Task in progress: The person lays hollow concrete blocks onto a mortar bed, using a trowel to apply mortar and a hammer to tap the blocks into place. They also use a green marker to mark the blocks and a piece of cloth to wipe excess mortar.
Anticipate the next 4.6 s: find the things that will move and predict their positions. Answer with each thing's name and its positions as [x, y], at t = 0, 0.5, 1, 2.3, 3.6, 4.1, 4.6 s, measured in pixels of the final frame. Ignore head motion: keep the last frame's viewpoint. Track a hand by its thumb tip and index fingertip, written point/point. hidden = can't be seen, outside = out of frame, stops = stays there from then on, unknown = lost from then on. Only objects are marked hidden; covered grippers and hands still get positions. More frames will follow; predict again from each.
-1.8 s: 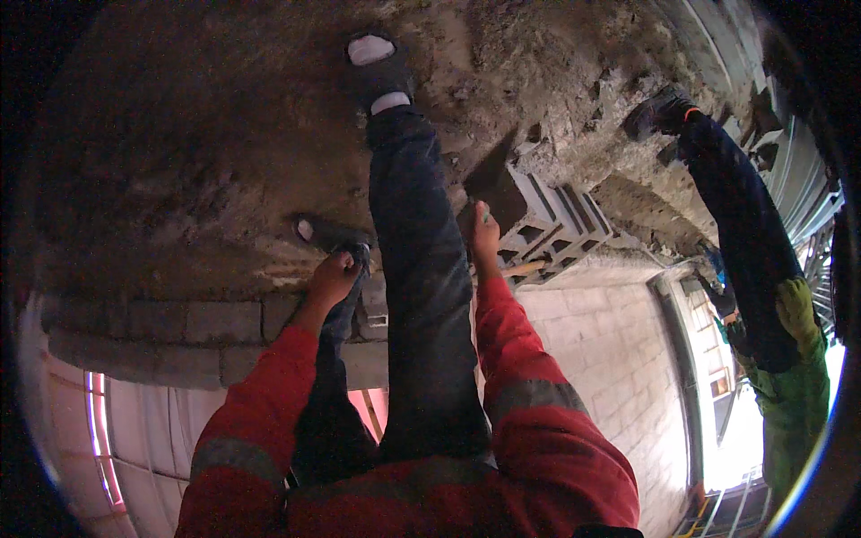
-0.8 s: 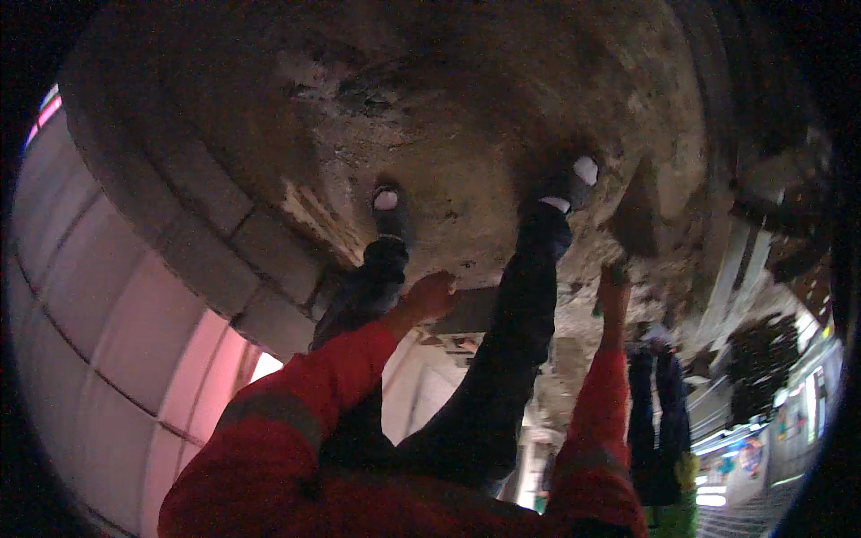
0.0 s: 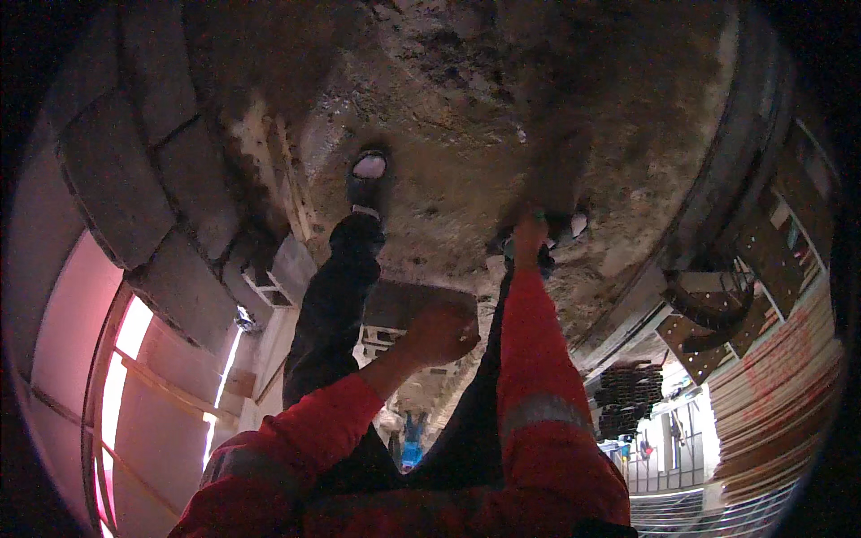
green-handled trowel: [545, 186] [512, 100] [570, 109] [245, 331] [272, 310] [250, 307] [268, 312]
left hand: [475, 338]/[466, 321] [490, 346]/[482, 326] [453, 353]/[447, 336] [353, 400]/[358, 390] [356, 399]/[363, 391] [344, 395]/[349, 392] [341, 378]/[345, 379]
right hand: [520, 197]/[531, 193] [518, 125]/[524, 117] [587, 160]/[596, 122] [251, 331]/[250, 325] [286, 318]/[282, 307] [259, 311]/[255, 299] [283, 322]/[281, 308]

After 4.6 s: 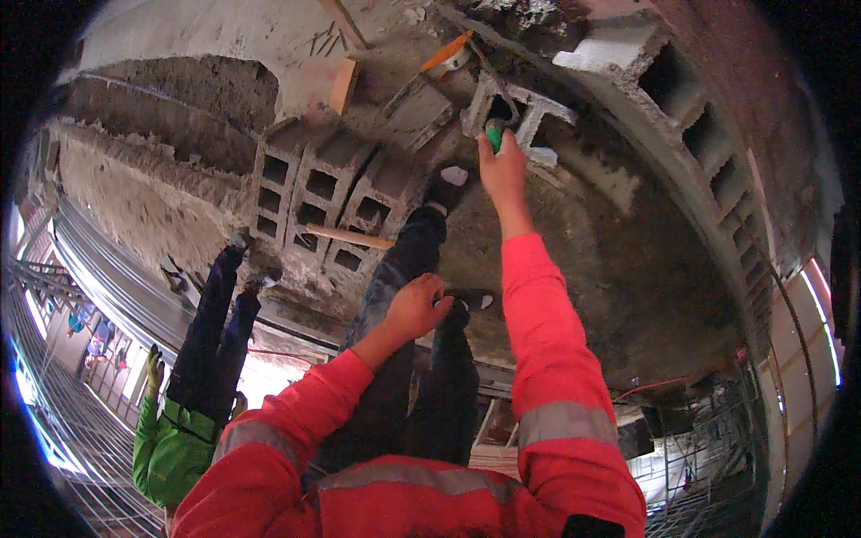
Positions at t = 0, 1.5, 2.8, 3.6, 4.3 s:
green-handled trowel: [499, 91] [562, 336] [394, 338] [359, 319] [361, 323]
left hand: [448, 299]/[437, 295] [431, 311]/[425, 301] [461, 337]/[467, 335] [495, 324]/[501, 321] [486, 327]/[494, 323]
right hand: [485, 136]/[500, 136] [537, 353]/[547, 350] [408, 325]/[401, 322] [355, 309]/[348, 308] [358, 313]/[352, 314]

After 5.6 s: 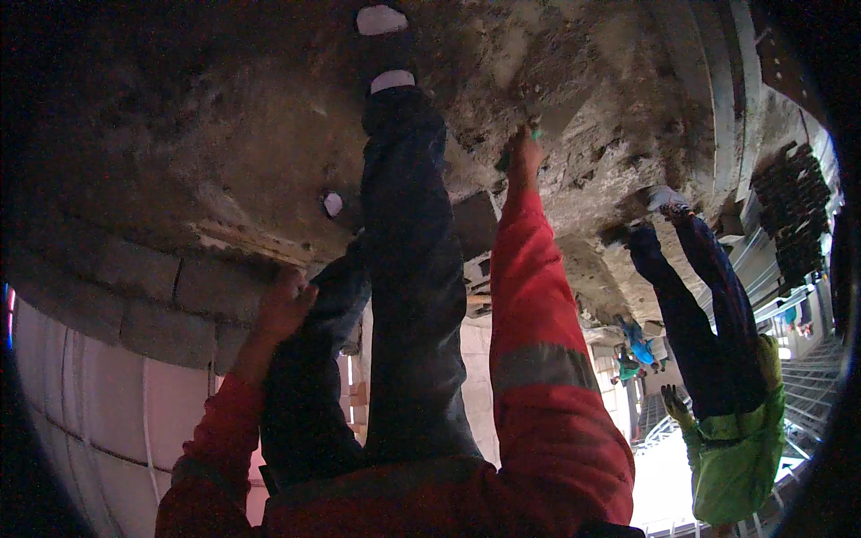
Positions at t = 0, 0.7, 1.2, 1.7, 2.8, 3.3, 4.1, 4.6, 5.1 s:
green-handled trowel: [554, 118] outside [186, 62] [270, 327] [316, 371] [319, 373] [329, 380] [315, 382] [312, 372]
left hand: [312, 292]/[301, 284] [311, 296]/[301, 291] [357, 340]/[345, 329] [386, 384]/[383, 375] [359, 392]/[368, 380] [352, 384]/[363, 371] [356, 383]/[367, 369] stops
right hand: [521, 129]/[513, 139] outside [310, 79]/[270, 52] [273, 340]/[266, 331] [311, 374]/[300, 368] [314, 377]/[307, 370] [324, 385]/[315, 382] [307, 389]/[299, 388] [303, 379]/[294, 375]

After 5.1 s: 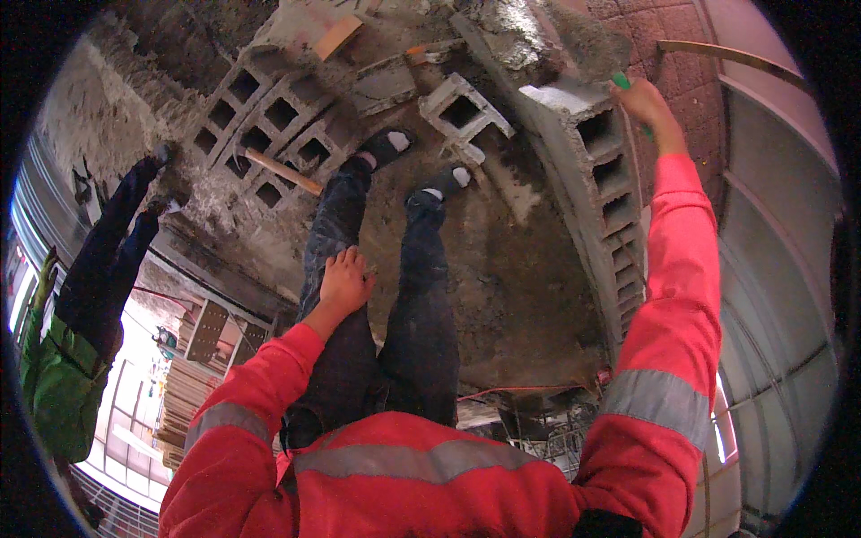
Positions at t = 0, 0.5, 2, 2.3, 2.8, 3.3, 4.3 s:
green-handled trowel: [599, 56] [591, 60] [583, 72] [582, 67] [594, 122] [482, 232] [506, 195]
hollow concrete block with one open end: [465, 118] [465, 118] [465, 118] [465, 118] [465, 118] [465, 118] [437, 127]
left hand: [370, 276]/[360, 259] [365, 276]/[356, 259] [359, 267]/[350, 247] [357, 265]/[350, 244] [363, 259]/[358, 233] [415, 177]/[412, 168] [429, 149]/[421, 143]
right hand: [611, 86]/[626, 89] [598, 88]/[612, 89] [618, 130]/[612, 100] [614, 126]/[607, 96] [586, 208]/[605, 176] [481, 237]/[479, 241] [492, 212]/[490, 205]

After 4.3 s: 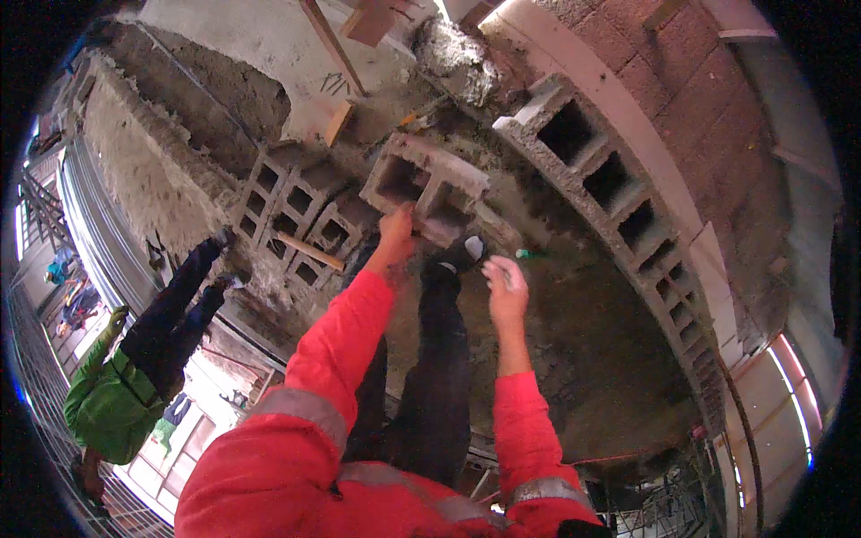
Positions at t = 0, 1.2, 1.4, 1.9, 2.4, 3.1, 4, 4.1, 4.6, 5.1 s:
hollow concrete block with one open end: [425, 188] [412, 132] [415, 143] [410, 138] [413, 106] [432, 89] [440, 82] [442, 73] stops
left hand: [422, 213]/[417, 208] [376, 166]/[379, 161] [376, 192]/[377, 182] [372, 180]/[376, 165] [373, 167]/[378, 133] [406, 117]/[413, 112] [410, 132]/[410, 112] [413, 125]/[414, 108] [431, 125]/[431, 106] [441, 108]/[431, 96]
right hand: [493, 266]/[493, 259] [321, 71]/[360, 49] [314, 79]/[351, 62] [295, 102]/[331, 83] [287, 99]/[323, 78] [294, 100]/[329, 81] [337, 80]/[356, 63] [394, 59]/[413, 44] [452, 60]/[474, 49] [453, 53]/[464, 39]

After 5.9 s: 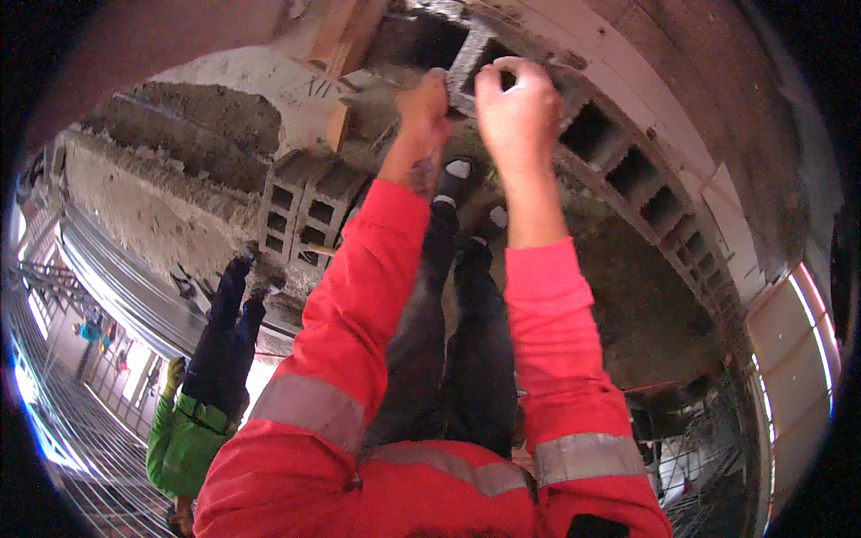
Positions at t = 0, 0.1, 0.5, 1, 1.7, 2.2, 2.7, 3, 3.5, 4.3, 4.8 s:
right hand: [481, 61]/[500, 54] [472, 62]/[500, 63] [451, 47]/[471, 61] [455, 49]/[469, 62] [452, 53]/[464, 68] [449, 55]/[461, 70] [454, 55]/[467, 70] [453, 53]/[465, 69] [452, 51]/[463, 69] [451, 54]/[472, 69] [486, 229]/[515, 201]

